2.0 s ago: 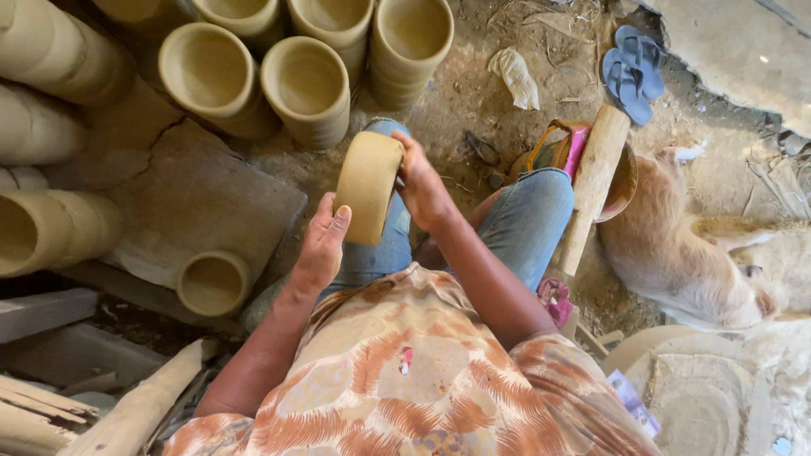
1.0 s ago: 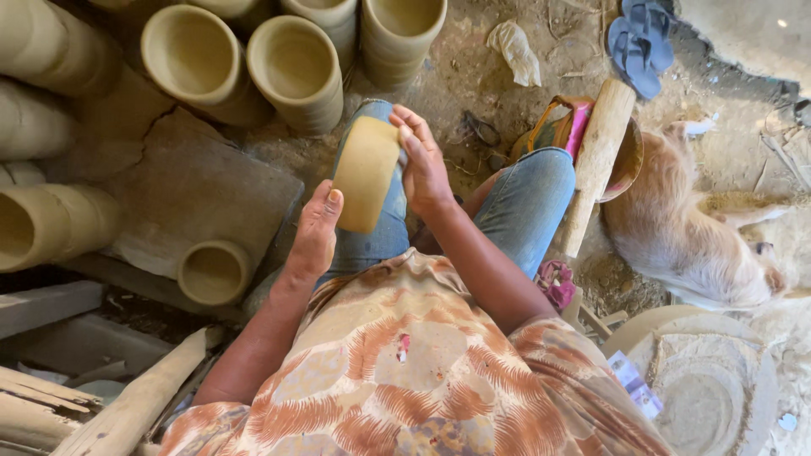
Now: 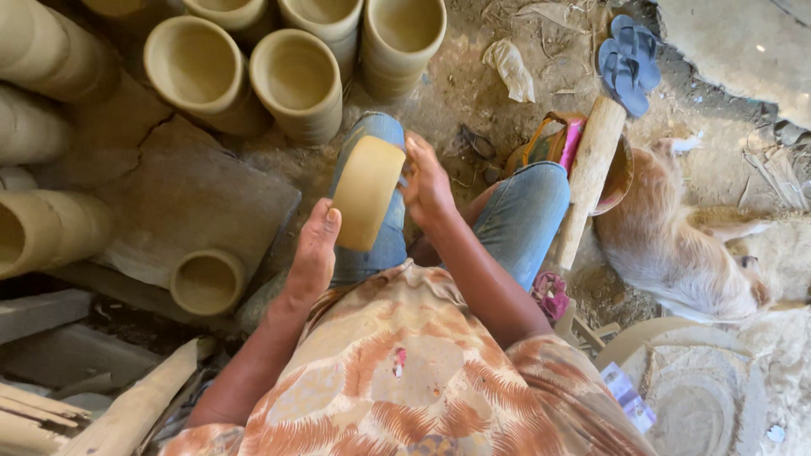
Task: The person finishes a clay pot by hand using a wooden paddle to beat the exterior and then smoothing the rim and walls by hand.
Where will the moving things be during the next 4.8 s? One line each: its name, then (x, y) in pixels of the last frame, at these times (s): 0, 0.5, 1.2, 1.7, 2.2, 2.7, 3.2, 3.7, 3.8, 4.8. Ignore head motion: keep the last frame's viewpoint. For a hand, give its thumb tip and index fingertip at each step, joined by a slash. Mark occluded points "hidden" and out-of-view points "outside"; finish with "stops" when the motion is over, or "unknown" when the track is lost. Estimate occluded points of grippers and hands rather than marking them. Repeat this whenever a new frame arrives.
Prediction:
shallow clay pot: (367, 191) (371, 194) (369, 187) (359, 186) (332, 232) (333, 228) (375, 183) (354, 217) (357, 212) hidden
wooden paddle: (593, 165) (593, 165) (593, 165) (593, 165) (629, 160) (643, 181) (572, 164) (407, 162) (470, 142) (427, 180)
left hand: (339, 207)/(352, 214) (342, 210)/(352, 216) (336, 206)/(351, 204) (265, 170)/(331, 168) (347, 277)/(346, 250) (329, 254)/(333, 227) (323, 211)/(360, 187) (310, 192)/(363, 170) (310, 191)/(365, 171) unknown
right hand: (409, 147)/(399, 138) (399, 162)/(402, 147) (410, 147)/(413, 129) (479, 148)/(402, 161) (595, 172)/(662, 166) (620, 205)/(651, 179) (549, 232)/(563, 169) (439, 262)/(435, 204) (438, 260)/(438, 206) (457, 277)/(451, 226)

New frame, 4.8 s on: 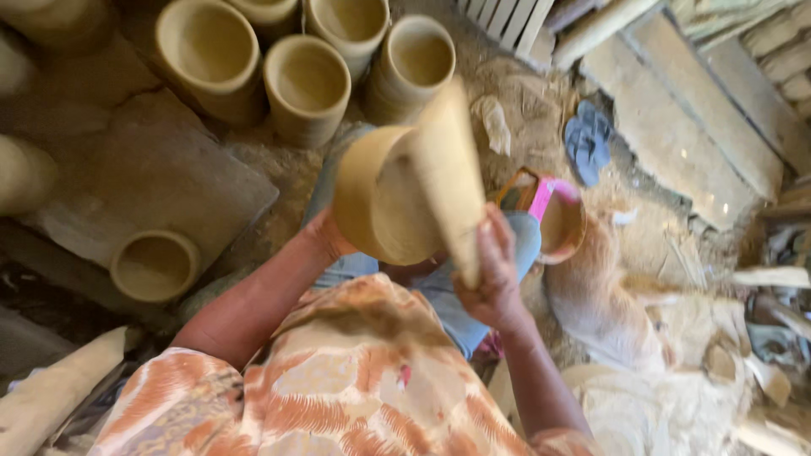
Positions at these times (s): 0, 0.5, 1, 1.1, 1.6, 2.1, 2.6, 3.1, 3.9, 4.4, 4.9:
wooden paddle: (450, 177) (465, 152) (426, 178) (406, 192) (401, 177) (393, 198) (412, 175) (394, 207) (411, 185) (393, 214) (401, 178)
right hand: (462, 274)/(478, 220) (454, 258)/(472, 201) (447, 267)/(452, 216) (444, 273)/(447, 228) (446, 259)/(452, 206) (437, 267)/(445, 227) (450, 264)/(450, 211) (436, 271)/(450, 230) (452, 268)/(451, 224) (445, 285)/(435, 250) (452, 259)/(444, 213)

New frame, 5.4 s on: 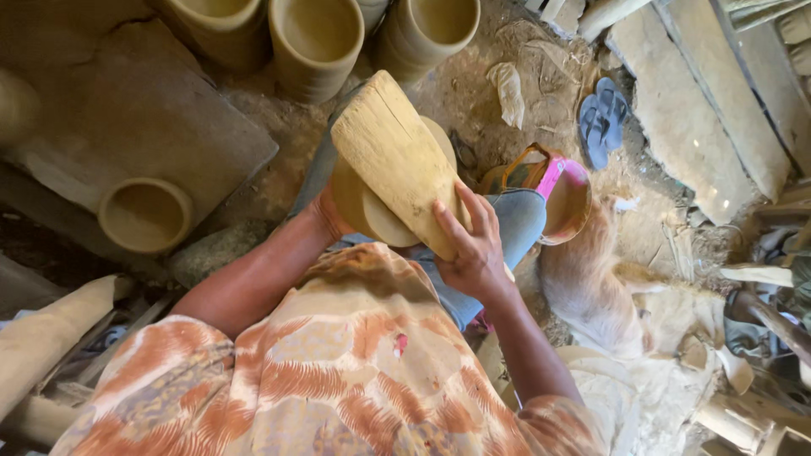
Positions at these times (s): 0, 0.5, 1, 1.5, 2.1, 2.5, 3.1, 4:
shallow clay pot: hidden hidden hidden (374, 174) (389, 139) (410, 142) (388, 180) (414, 134)
wooden paddle: (400, 161) (550, 127) (455, 138) (436, 154) (364, 215) (385, 186) (490, 124) (565, 201)
right hand: (446, 254)/(442, 213) (501, 238)/(558, 193) (466, 235)/(470, 189) (445, 251)/(452, 213) (423, 274)/(400, 251) (435, 262)/(433, 221) (500, 235)/(529, 179) (383, 230)/(411, 177)

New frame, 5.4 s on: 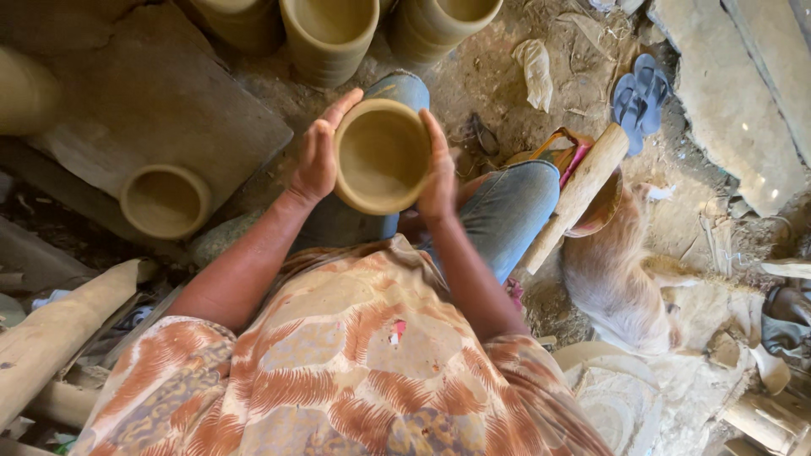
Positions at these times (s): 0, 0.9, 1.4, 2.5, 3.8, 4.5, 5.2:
shallow clay pot: (381, 156) (374, 154) (375, 152) (412, 155) (103, 189) (105, 184) (117, 180)
left hand: (314, 114)/(352, 84) (301, 125)/(335, 88) (305, 121)/(345, 97) (410, 166)/(423, 149) (50, 207)/(86, 206) (53, 201)/(85, 210) (24, 148)/outside
right hand: (442, 144)/(429, 114) (437, 170)/(426, 129) (458, 139)/(415, 106) (443, 136)/(382, 113) (467, 107)/(443, 78) (449, 120)/(432, 90) (441, 128)/(427, 103)

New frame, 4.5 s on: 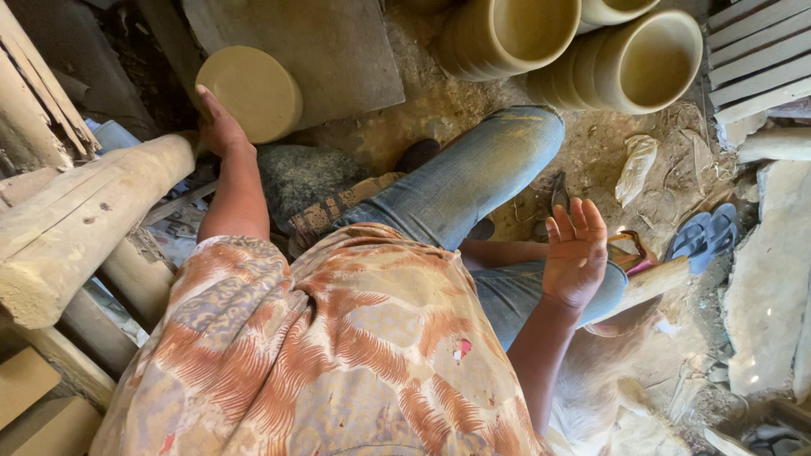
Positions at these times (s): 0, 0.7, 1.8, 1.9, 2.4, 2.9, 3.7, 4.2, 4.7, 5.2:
shallow clay pot: hidden hidden outside outside outside (560, 190) (552, 193) (550, 189) (545, 191) (542, 200)
left hand: (198, 85)/(209, 101) (210, 31)/(157, 29) outside outside outside (544, 165)/(527, 183) (524, 175)/(518, 190) (533, 163)/(531, 181) (527, 161)/(523, 177) (518, 183)/(516, 195)
right hand: (604, 246)/(592, 205) (587, 244)/(578, 210) (550, 234)/(555, 217) (552, 234)/(557, 215) (539, 223)/(551, 202) (526, 228)/(627, 181) (556, 201)/(585, 166) (515, 209)/(569, 184) (506, 224)/(586, 186) (577, 184)/(571, 167)

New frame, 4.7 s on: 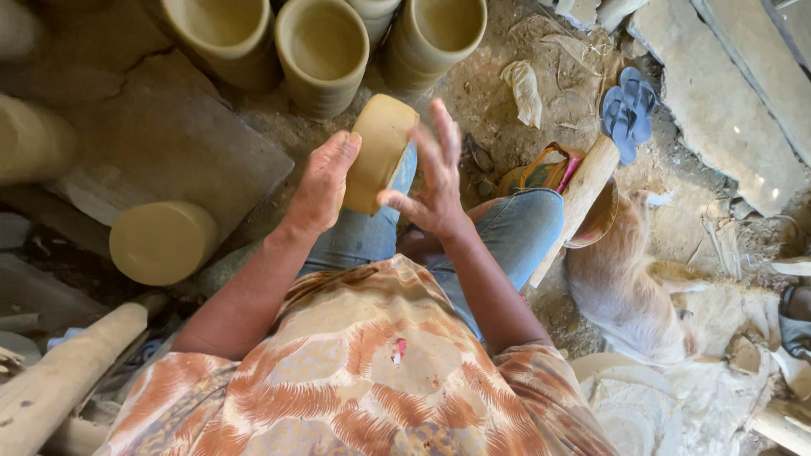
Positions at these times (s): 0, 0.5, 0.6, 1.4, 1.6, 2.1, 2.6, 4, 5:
shallow clay pot: (379, 153) (384, 161) (383, 162) (391, 159) (391, 162) (397, 160) (392, 153) (394, 155) (399, 151)
left hand: (353, 139)/(362, 153) (362, 160)/(371, 171) (358, 157)/(363, 170) (363, 160)/(375, 176) (365, 158)/(371, 176) (363, 167)/(379, 173) (361, 154)/(376, 168) (366, 162)/(371, 177) (367, 163)/(379, 169)
right hand: (377, 200)/(411, 125) (422, 124)/(410, 113) (391, 188)/(415, 124) (425, 134)/(418, 111) (412, 153)/(421, 112) (427, 160)/(425, 110) (421, 147)/(422, 108) (436, 130)/(427, 116) (403, 170)/(433, 118)

